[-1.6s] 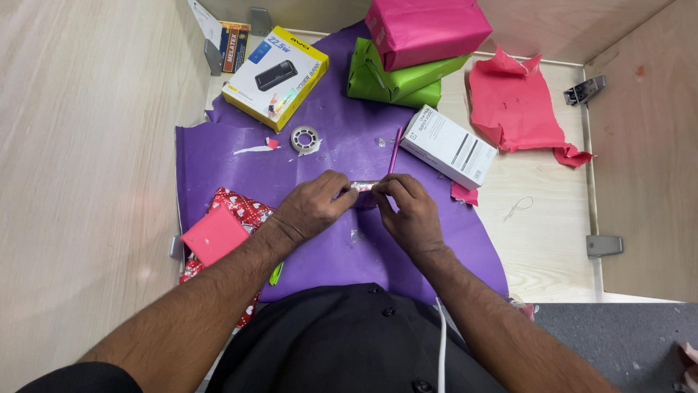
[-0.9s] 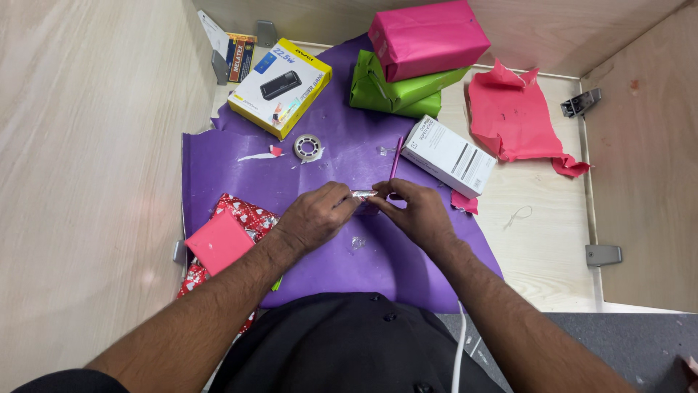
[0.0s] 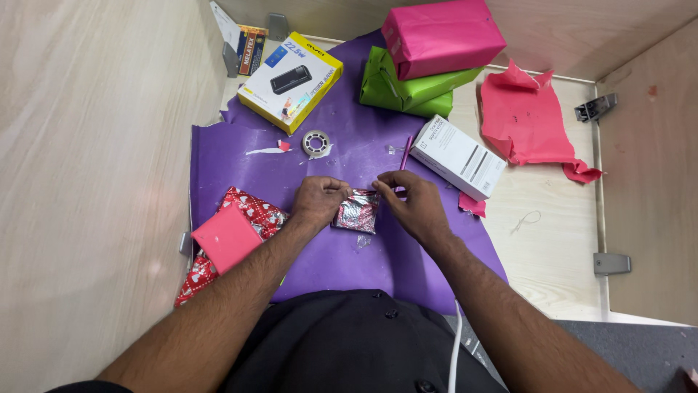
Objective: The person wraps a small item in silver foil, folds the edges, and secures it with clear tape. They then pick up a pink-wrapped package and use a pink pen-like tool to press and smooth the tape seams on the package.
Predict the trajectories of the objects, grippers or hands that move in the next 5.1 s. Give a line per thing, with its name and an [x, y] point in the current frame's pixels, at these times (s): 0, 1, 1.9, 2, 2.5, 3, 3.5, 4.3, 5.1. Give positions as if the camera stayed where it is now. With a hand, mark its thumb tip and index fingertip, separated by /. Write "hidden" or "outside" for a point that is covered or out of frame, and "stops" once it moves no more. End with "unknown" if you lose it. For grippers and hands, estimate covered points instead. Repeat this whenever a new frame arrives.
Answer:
roll of clear tape: [316, 143] [355, 155] [354, 176] [355, 177] [354, 177] [359, 170] [358, 175] [356, 183] [356, 175]
left hand: [348, 192]/[345, 192] [342, 184]/[338, 188] [343, 191]/[340, 189] [344, 192]/[341, 189] [359, 184]/[359, 169] [360, 178]/[355, 175] [356, 182]/[350, 175] [360, 185]/[356, 173] [358, 190]/[347, 184]
right hand: [375, 185]/[378, 180] [358, 158]/[358, 161] [355, 191]/[354, 183] [356, 191]/[355, 184] [359, 189]/[359, 183] stops

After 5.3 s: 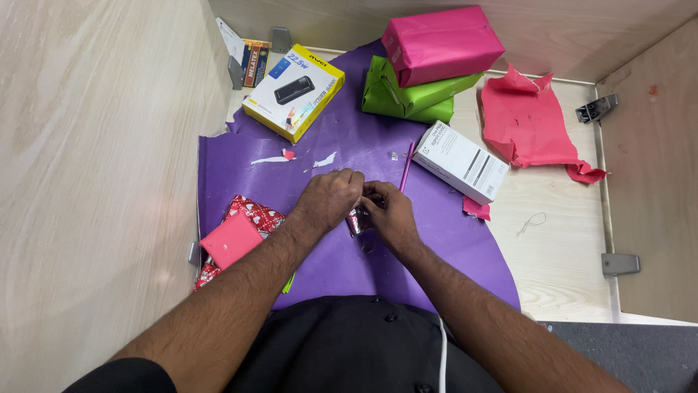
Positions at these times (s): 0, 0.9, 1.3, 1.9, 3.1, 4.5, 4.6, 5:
left hand: [358, 195]/[348, 184] [358, 188]/[354, 176] [352, 191]/[350, 185] [355, 176]/[352, 175] [351, 181]/[346, 179] stops

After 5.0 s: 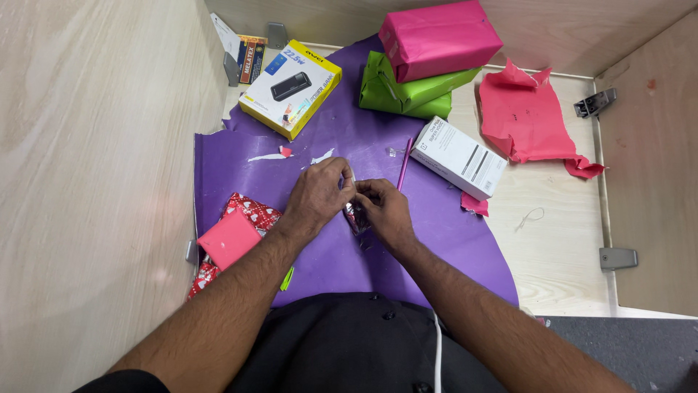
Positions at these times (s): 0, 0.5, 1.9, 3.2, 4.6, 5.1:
small foil-wrapped packet: [356, 215] [355, 214] [358, 213] [349, 185] [350, 192] [349, 193]
roll of clear tape: [348, 179] [337, 161] [359, 182] [387, 179] stops
left hand: [349, 181]/[343, 179] [345, 164]/[339, 157] [356, 200]/[331, 194] [338, 189]/[333, 174] [338, 185]/[340, 176] [337, 185]/[336, 180]
right hand: [356, 195]/[357, 189] [354, 201]/[356, 194] [360, 190]/[359, 187] [371, 172]/[374, 157] [361, 187]/[363, 180] [365, 194]/[362, 184]

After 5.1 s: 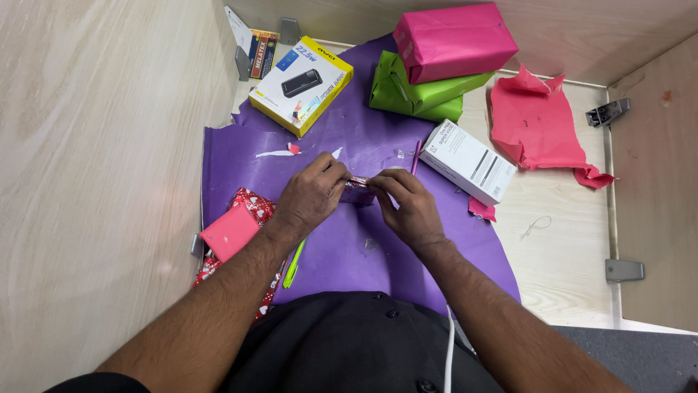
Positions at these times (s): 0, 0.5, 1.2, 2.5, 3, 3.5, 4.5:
small foil-wrapped packet: [358, 190] [356, 189] [357, 187] [355, 183] [342, 186] [348, 178] [339, 179]
roll of clear tape: [397, 178] [397, 178] [397, 178] [397, 178] [393, 181] [393, 170] [365, 176]
left hand: [346, 181]/[345, 176] [343, 186]/[347, 180] [344, 189]/[342, 184] [347, 171]/[352, 161] [333, 175]/[334, 164] [342, 177]/[339, 159] [347, 188]/[346, 155]
right hand: [374, 192]/[372, 182] [371, 193]/[373, 186] [365, 189]/[372, 178] [399, 167]/[396, 159] [383, 194]/[395, 184] [380, 183]/[397, 170] [359, 192]/[361, 166]

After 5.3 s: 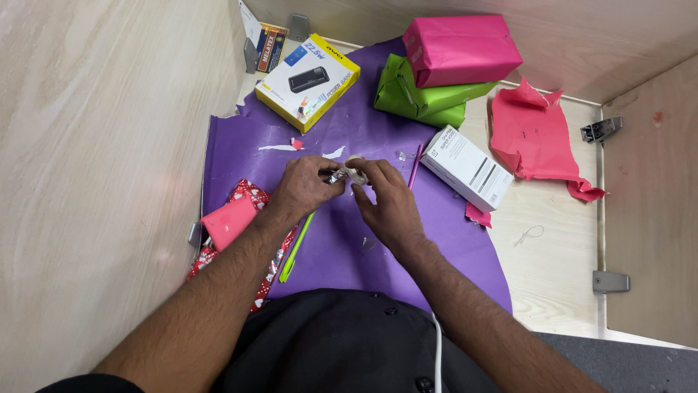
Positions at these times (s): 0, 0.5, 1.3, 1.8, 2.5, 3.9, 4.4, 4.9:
small foil-wrapped packet: [337, 176] [343, 167] [342, 174] [340, 180] [343, 181] [365, 195] [365, 203] [365, 203]
roll of clear tape: [356, 171] [359, 177] [352, 186] [351, 189] [350, 190] [361, 194] [361, 201] [362, 204]
left hand: [343, 185]/[342, 170] [340, 176]/[338, 172] [342, 157]/[331, 175] [340, 167]/[337, 174] [338, 174]/[334, 169] [354, 193]/[353, 166] [366, 199]/[368, 184] [366, 202]/[367, 190]
right hand: [356, 189]/[350, 164] [355, 187]/[356, 166] [349, 198]/[346, 170] [348, 199]/[345, 167] [350, 203]/[345, 174] [401, 187]/[403, 199] [395, 180]/[389, 182] [389, 183]/[384, 186]

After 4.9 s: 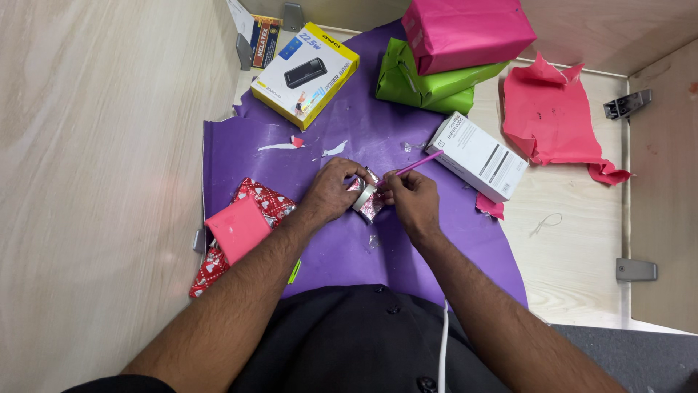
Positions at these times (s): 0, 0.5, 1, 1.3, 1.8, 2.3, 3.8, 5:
roll of clear tape: [363, 198] [363, 199] [364, 196] [363, 194] [361, 191] [359, 196] [352, 165] [357, 167]
pink pen: [412, 166] [404, 164] [399, 162] [408, 161] [408, 160] [375, 168] stops
left hand: [367, 195]/[368, 183] [367, 194]/[368, 184] [366, 191]/[368, 183] [365, 191]/[368, 181] [367, 188]/[364, 177] [364, 192]/[363, 183] [349, 164]/[349, 159] [360, 193]/[355, 190]
right hand: [390, 175]/[385, 179] [382, 180]/[381, 186] [377, 180]/[380, 185] [384, 177]/[383, 184] [397, 174]/[407, 172] [371, 186]/[376, 185] [370, 189]/[383, 184] [376, 198]/[380, 176]

